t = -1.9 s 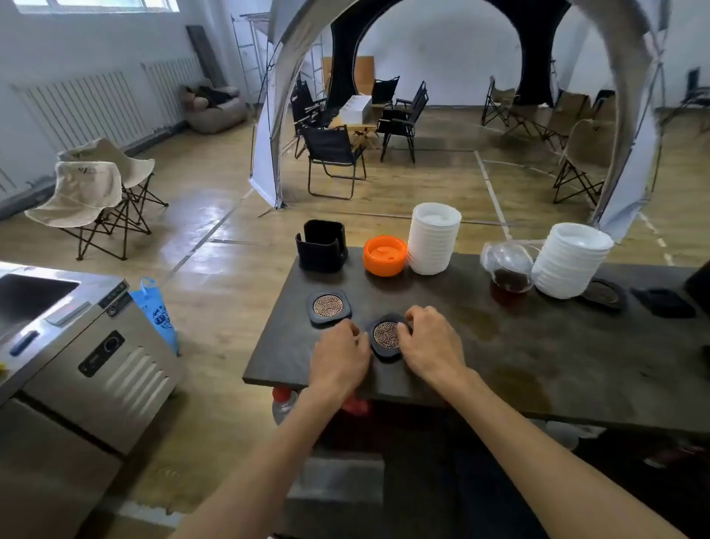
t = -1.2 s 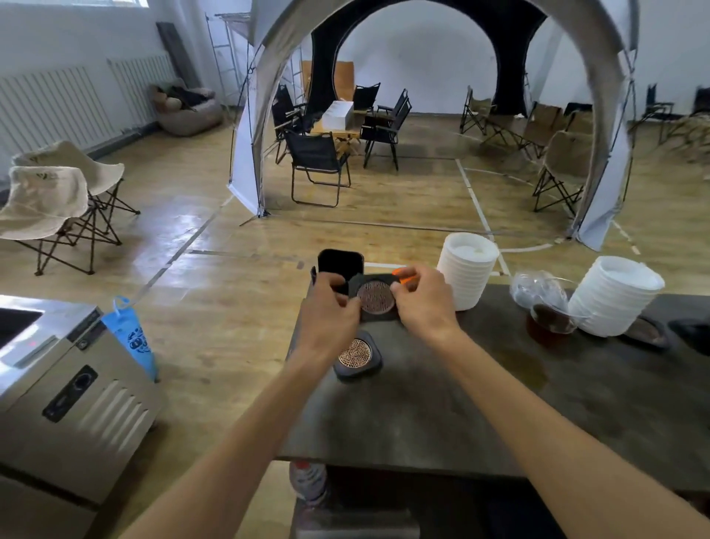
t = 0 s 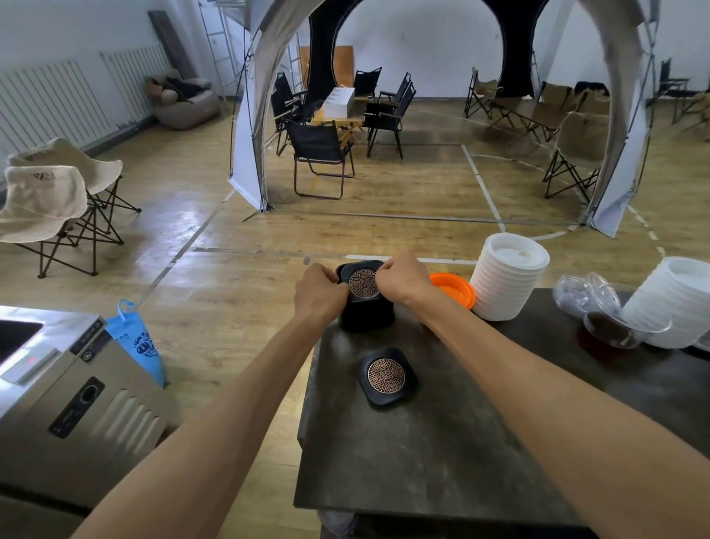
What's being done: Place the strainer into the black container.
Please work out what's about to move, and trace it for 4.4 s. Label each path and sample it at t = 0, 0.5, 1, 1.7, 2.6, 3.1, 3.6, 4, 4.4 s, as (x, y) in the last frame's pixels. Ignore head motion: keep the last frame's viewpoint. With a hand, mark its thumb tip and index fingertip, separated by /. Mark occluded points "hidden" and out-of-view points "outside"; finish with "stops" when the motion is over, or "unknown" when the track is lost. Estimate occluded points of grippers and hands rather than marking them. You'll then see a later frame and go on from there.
black square strainer with copper mesh: (364, 283) (357, 297) (370, 320) (393, 361) (467, 445) (467, 445) hidden hidden hidden
black square strainer with copper mesh: (386, 376) (386, 376) (386, 376) (479, 391) (533, 441) (469, 381) (429, 409) (428, 418) (431, 422)
black square container: (366, 304) (366, 304) (360, 310) (392, 362) (443, 432) (443, 432) (443, 432) (443, 432) (435, 423)
left hand: (343, 287)/(337, 281) (340, 291)/(341, 296) (341, 296)/(338, 315) (371, 380)/(378, 368) (556, 472)/(564, 456) (435, 373)/(436, 371) (401, 398)/(394, 394) (404, 394)/(395, 403) (418, 427)/(407, 419)
right hand: (383, 275)/(384, 281) (369, 288)/(375, 288) (398, 304)/(392, 313) (454, 397)/(500, 359) (558, 436)/(560, 436) (507, 372)/(511, 403) (459, 397)/(482, 429) (457, 397)/(467, 432) (456, 420)/(462, 444)

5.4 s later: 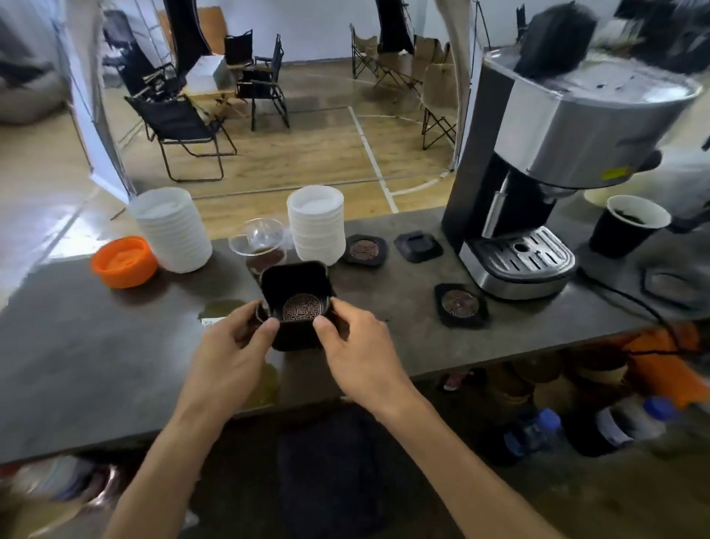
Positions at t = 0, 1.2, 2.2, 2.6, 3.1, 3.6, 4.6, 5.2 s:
black square strainer with copper mesh: (302, 308) (319, 308) (319, 308) hidden hidden hidden hidden hidden
black square strainer with copper mesh: (460, 303) (462, 303) (309, 277) (311, 301) (314, 307) stops
black square strainer with copper mesh: (364, 250) (364, 250) (364, 250) (364, 250) (364, 250) (364, 249) (430, 297) (307, 276)
black square container: (297, 306) (317, 303) stops
left hand: (274, 321)/(281, 302) (446, 294)/(433, 298) (279, 269)/(287, 277) (281, 291)/(287, 303) (287, 296)/(291, 324) (331, 271)/(332, 270) (406, 295)/(415, 304) (275, 266)/(287, 286)
right hand: (318, 312)/(317, 303) (485, 299)/(484, 310) (334, 266)/(345, 284) (339, 286)/(353, 306) (346, 286)/(352, 311) (367, 256)/(367, 243) (435, 325)/(428, 253) (335, 263)/(339, 286)

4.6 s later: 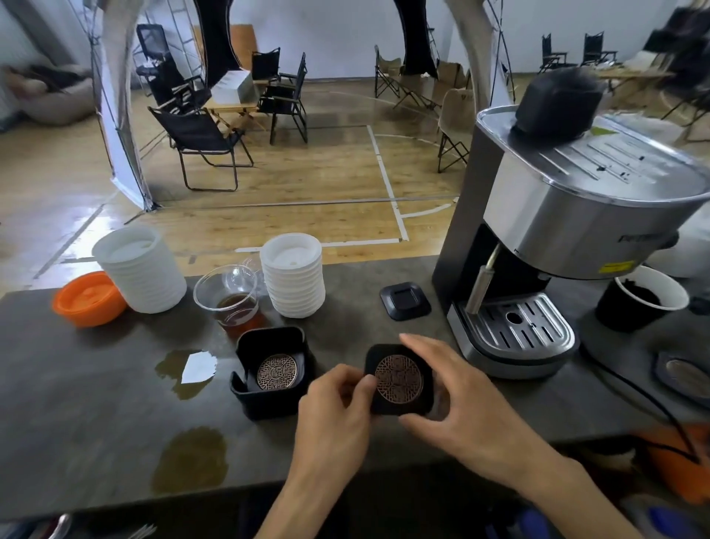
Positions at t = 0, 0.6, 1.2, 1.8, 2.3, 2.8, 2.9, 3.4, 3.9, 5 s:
black square strainer with copper mesh: (398, 379) (265, 342) (275, 368) (275, 368) (275, 368) (275, 368) (275, 368) (275, 368) (275, 368) hidden
black square strainer with copper mesh: (405, 300) (405, 300) (405, 300) (405, 300) (394, 299) (394, 304) (394, 304) (398, 321) (382, 317) (354, 360)
left hand: (371, 375)/(379, 388) (226, 334)/(237, 357) (197, 352)/(239, 378) (194, 352)/(223, 347) (332, 369)/(348, 363) (376, 376)/(392, 375) (377, 378)/(393, 377) (376, 369)/(375, 329) (363, 331)/(370, 333) (317, 337)/(329, 341)
right hand: (396, 421)/(398, 332) (296, 330)/(297, 358) (309, 362)/(309, 365) (370, 335)/(373, 328) (386, 308)/(409, 290) (385, 324)/(410, 308) (383, 325)/(416, 303) (398, 310)/(401, 324) (428, 315)/(427, 336) (387, 336)/(379, 349)

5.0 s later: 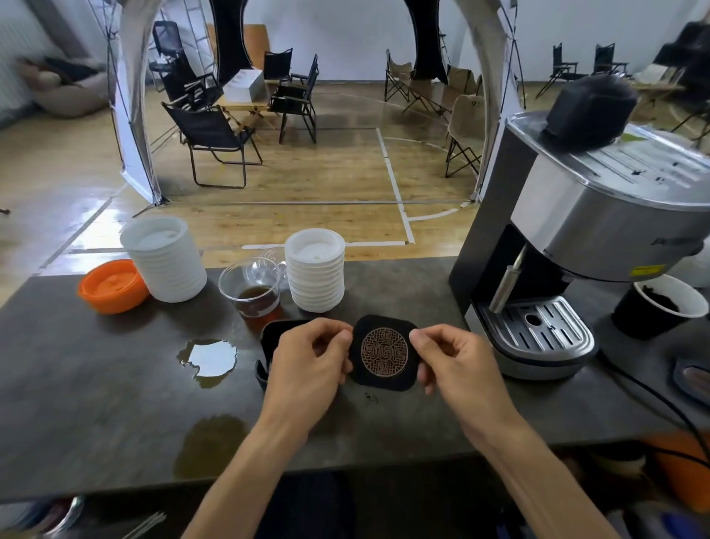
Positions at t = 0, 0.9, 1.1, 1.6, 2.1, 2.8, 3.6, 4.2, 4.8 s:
black square strainer with copper mesh: (384, 352) (284, 345) (290, 355) (288, 359) (304, 365) hidden hidden hidden hidden
black square strainer with copper mesh: (696, 380) (696, 380) (696, 380) (696, 380) (696, 380) outside outside (392, 346) (292, 358)
left hand: (344, 330)/(357, 334) (261, 333)/(260, 352) (267, 348)/(262, 369) (269, 353)/(261, 371) (436, 352)/(419, 371) outside/(679, 376) (696, 353)/(700, 357) (361, 334)/(360, 349) (266, 346)/(267, 365)
right hand: (413, 331)/(405, 344) (318, 335)/(324, 354) (322, 342)/(333, 364) (315, 348)/(331, 351) (453, 360)/(461, 379) outside outside (422, 336)/(428, 357) (319, 344)/(329, 356)

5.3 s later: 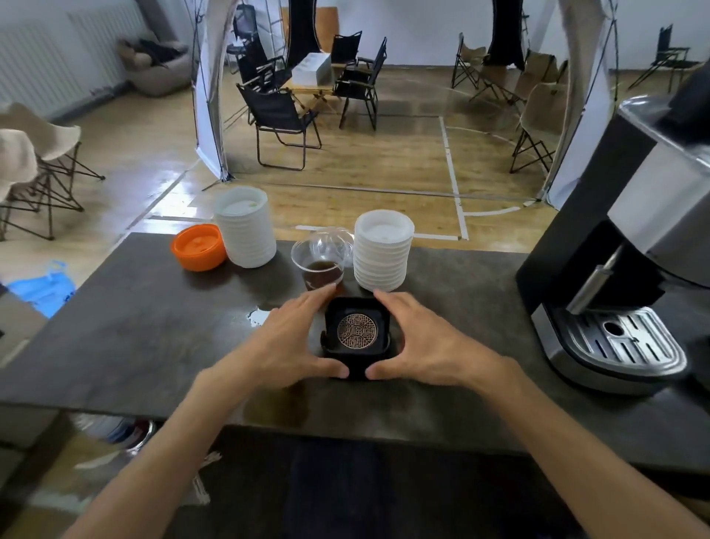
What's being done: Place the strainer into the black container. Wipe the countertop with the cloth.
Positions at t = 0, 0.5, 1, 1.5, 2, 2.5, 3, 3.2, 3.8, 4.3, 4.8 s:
black square strainer with copper mesh: (357, 330) (312, 324) (55, 307) (93, 247) (110, 240) stops
black square container: (356, 338) (326, 329) (106, 313) (128, 258) (139, 250) (129, 247) stops
dark blue-gray cloth: (338, 489) (338, 489) (338, 489) (338, 489) (338, 489) (338, 489) (338, 489) (338, 489) (330, 506) (338, 516) outside
left hand: (350, 374)/(337, 284) (306, 368)/(314, 277) (48, 343)/(77, 262) (78, 273)/(98, 226) (90, 268)/(106, 218) (105, 357)/(115, 352) (295, 524)/(310, 505) outside/(312, 522) outside/(312, 489) (349, 468)/(349, 443) outside
right hand: (365, 374)/(372, 289) (326, 368)/(329, 283) (69, 344)/(106, 272) (96, 275)/(118, 237) (109, 268)/(133, 228) (108, 349)/(113, 382) outside/(348, 532) (368, 536)/(370, 510) outside/(361, 508) outside/(383, 535) outside

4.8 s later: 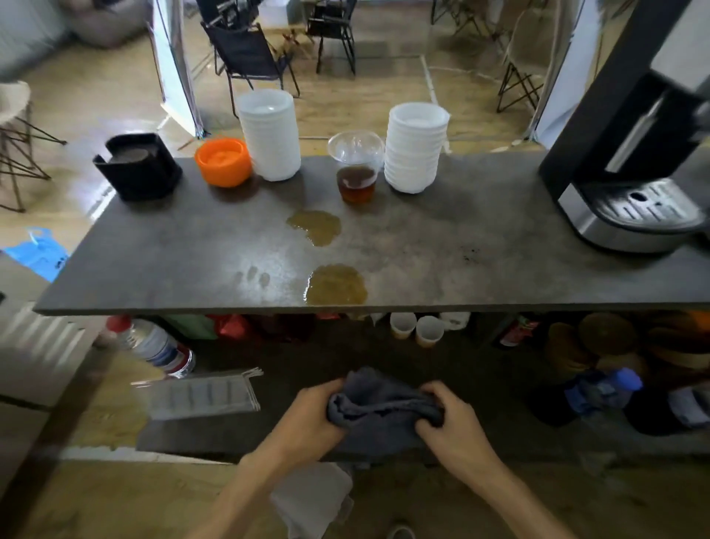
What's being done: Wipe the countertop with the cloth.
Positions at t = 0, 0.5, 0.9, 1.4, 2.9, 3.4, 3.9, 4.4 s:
dark blue-gray cloth: (383, 413) (347, 348) (333, 291) (333, 283) (320, 274) (321, 257) (322, 267) (333, 291)
left hand: (350, 423)/(362, 405) (302, 341)/(290, 319) (279, 259)/(252, 211) (325, 285)/(319, 235) (290, 225)/(296, 210) (307, 214)/(307, 190) (305, 237)/(305, 209) (312, 257)/(318, 227)
right hand: (418, 423)/(412, 397) (386, 345)/(389, 318) (363, 255)/(385, 221) (328, 274)/(333, 235) (315, 229)/(317, 209) (311, 214)/(314, 197) (311, 235)/(314, 213) (319, 254)/(326, 223)

